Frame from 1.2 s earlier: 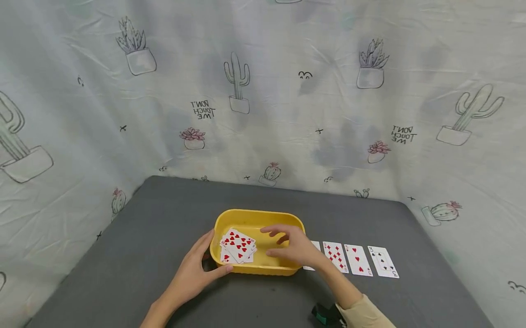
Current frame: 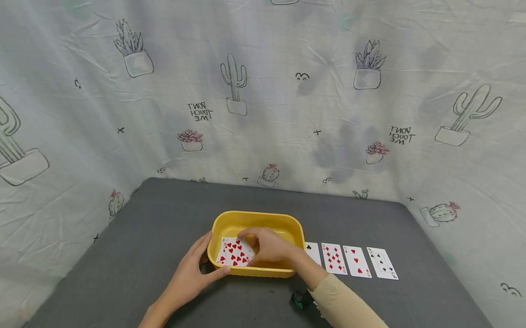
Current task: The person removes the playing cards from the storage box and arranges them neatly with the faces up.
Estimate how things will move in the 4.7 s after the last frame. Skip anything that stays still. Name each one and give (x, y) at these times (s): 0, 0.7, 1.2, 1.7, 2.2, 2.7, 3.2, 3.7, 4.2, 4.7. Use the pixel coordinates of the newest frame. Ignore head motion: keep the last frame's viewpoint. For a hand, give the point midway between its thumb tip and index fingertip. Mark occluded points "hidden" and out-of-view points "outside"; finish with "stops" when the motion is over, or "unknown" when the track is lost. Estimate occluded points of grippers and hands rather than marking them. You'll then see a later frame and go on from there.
nine of hearts playing card: (238, 251) (237, 251) (237, 250) (238, 250) (238, 250) (240, 247) (257, 229) (360, 231) (408, 255) (405, 264)
right hand: (238, 254) (238, 252) (238, 250) (238, 250) (237, 249) (238, 247) (260, 231) (365, 235) (415, 257) (410, 265)

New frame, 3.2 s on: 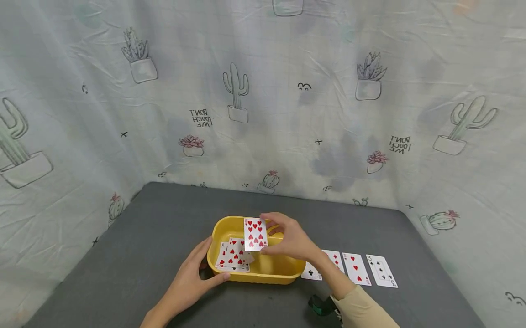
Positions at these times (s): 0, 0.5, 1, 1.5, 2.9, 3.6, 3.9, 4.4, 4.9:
nine of hearts playing card: (256, 234) (358, 239) (406, 264) (403, 273) (408, 272) stops
right hand: (258, 236) (363, 243) (413, 266) (408, 274) (277, 245) (240, 254) (239, 253) (237, 253) (234, 252)

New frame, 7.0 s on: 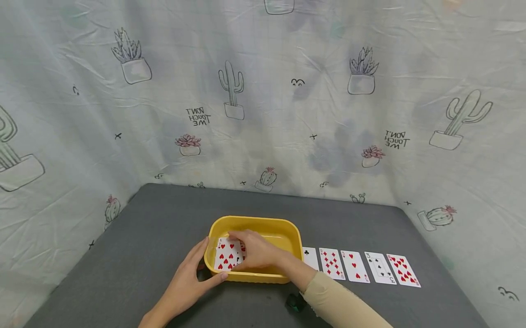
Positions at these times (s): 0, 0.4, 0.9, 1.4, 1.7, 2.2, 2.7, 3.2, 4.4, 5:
seven of hearts playing card: (226, 254) (231, 252) (230, 253) (231, 255) (242, 241) (327, 241) (410, 252) (429, 265) stops
right hand: (225, 254) (228, 251) (226, 253) (227, 252) (241, 242) (327, 241) (411, 250) (429, 265) (371, 234) (264, 244)

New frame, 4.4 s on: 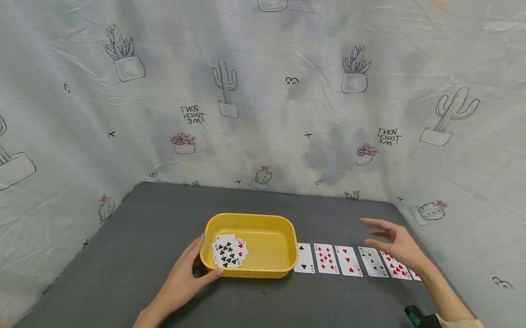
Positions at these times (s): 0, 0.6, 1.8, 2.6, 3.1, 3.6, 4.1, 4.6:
ten of clubs playing card: (228, 254) (228, 254) (228, 253) (230, 250) (233, 249) (232, 252) (233, 246) (248, 233)
right hand: (364, 233) (256, 243) (230, 255) (230, 250) (232, 249) (231, 252) (231, 247) (248, 233)

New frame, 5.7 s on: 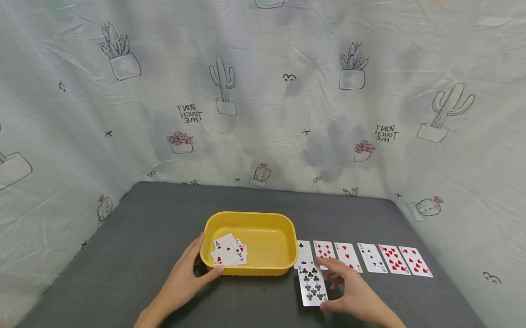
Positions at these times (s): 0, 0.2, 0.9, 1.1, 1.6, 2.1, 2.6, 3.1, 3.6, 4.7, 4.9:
ten of clubs playing card: (312, 285) (310, 288) (311, 290) (311, 291) (310, 293) (309, 294) (303, 294) stops
right hand: (314, 285) (311, 287) (310, 293) (310, 294) (310, 295) (308, 292) (286, 256) (231, 243) (229, 250) stops

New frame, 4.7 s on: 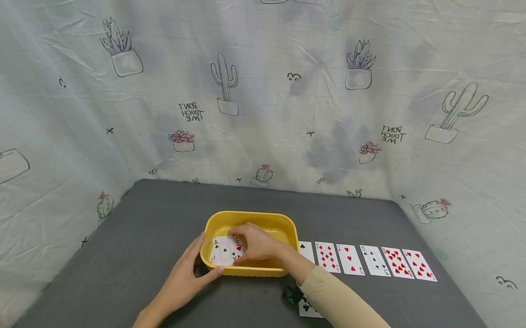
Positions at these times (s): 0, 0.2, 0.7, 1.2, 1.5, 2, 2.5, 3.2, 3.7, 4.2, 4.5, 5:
ace of clubs playing card: (225, 250) (226, 247) (225, 245) (232, 238) (258, 244) (324, 268) (334, 285) (329, 297) (327, 295) (318, 292) stops
right hand: (226, 252) (227, 249) (226, 246) (236, 239) (265, 245) (333, 272) (344, 289) (337, 300) (336, 298) (301, 265) (250, 249) (228, 254)

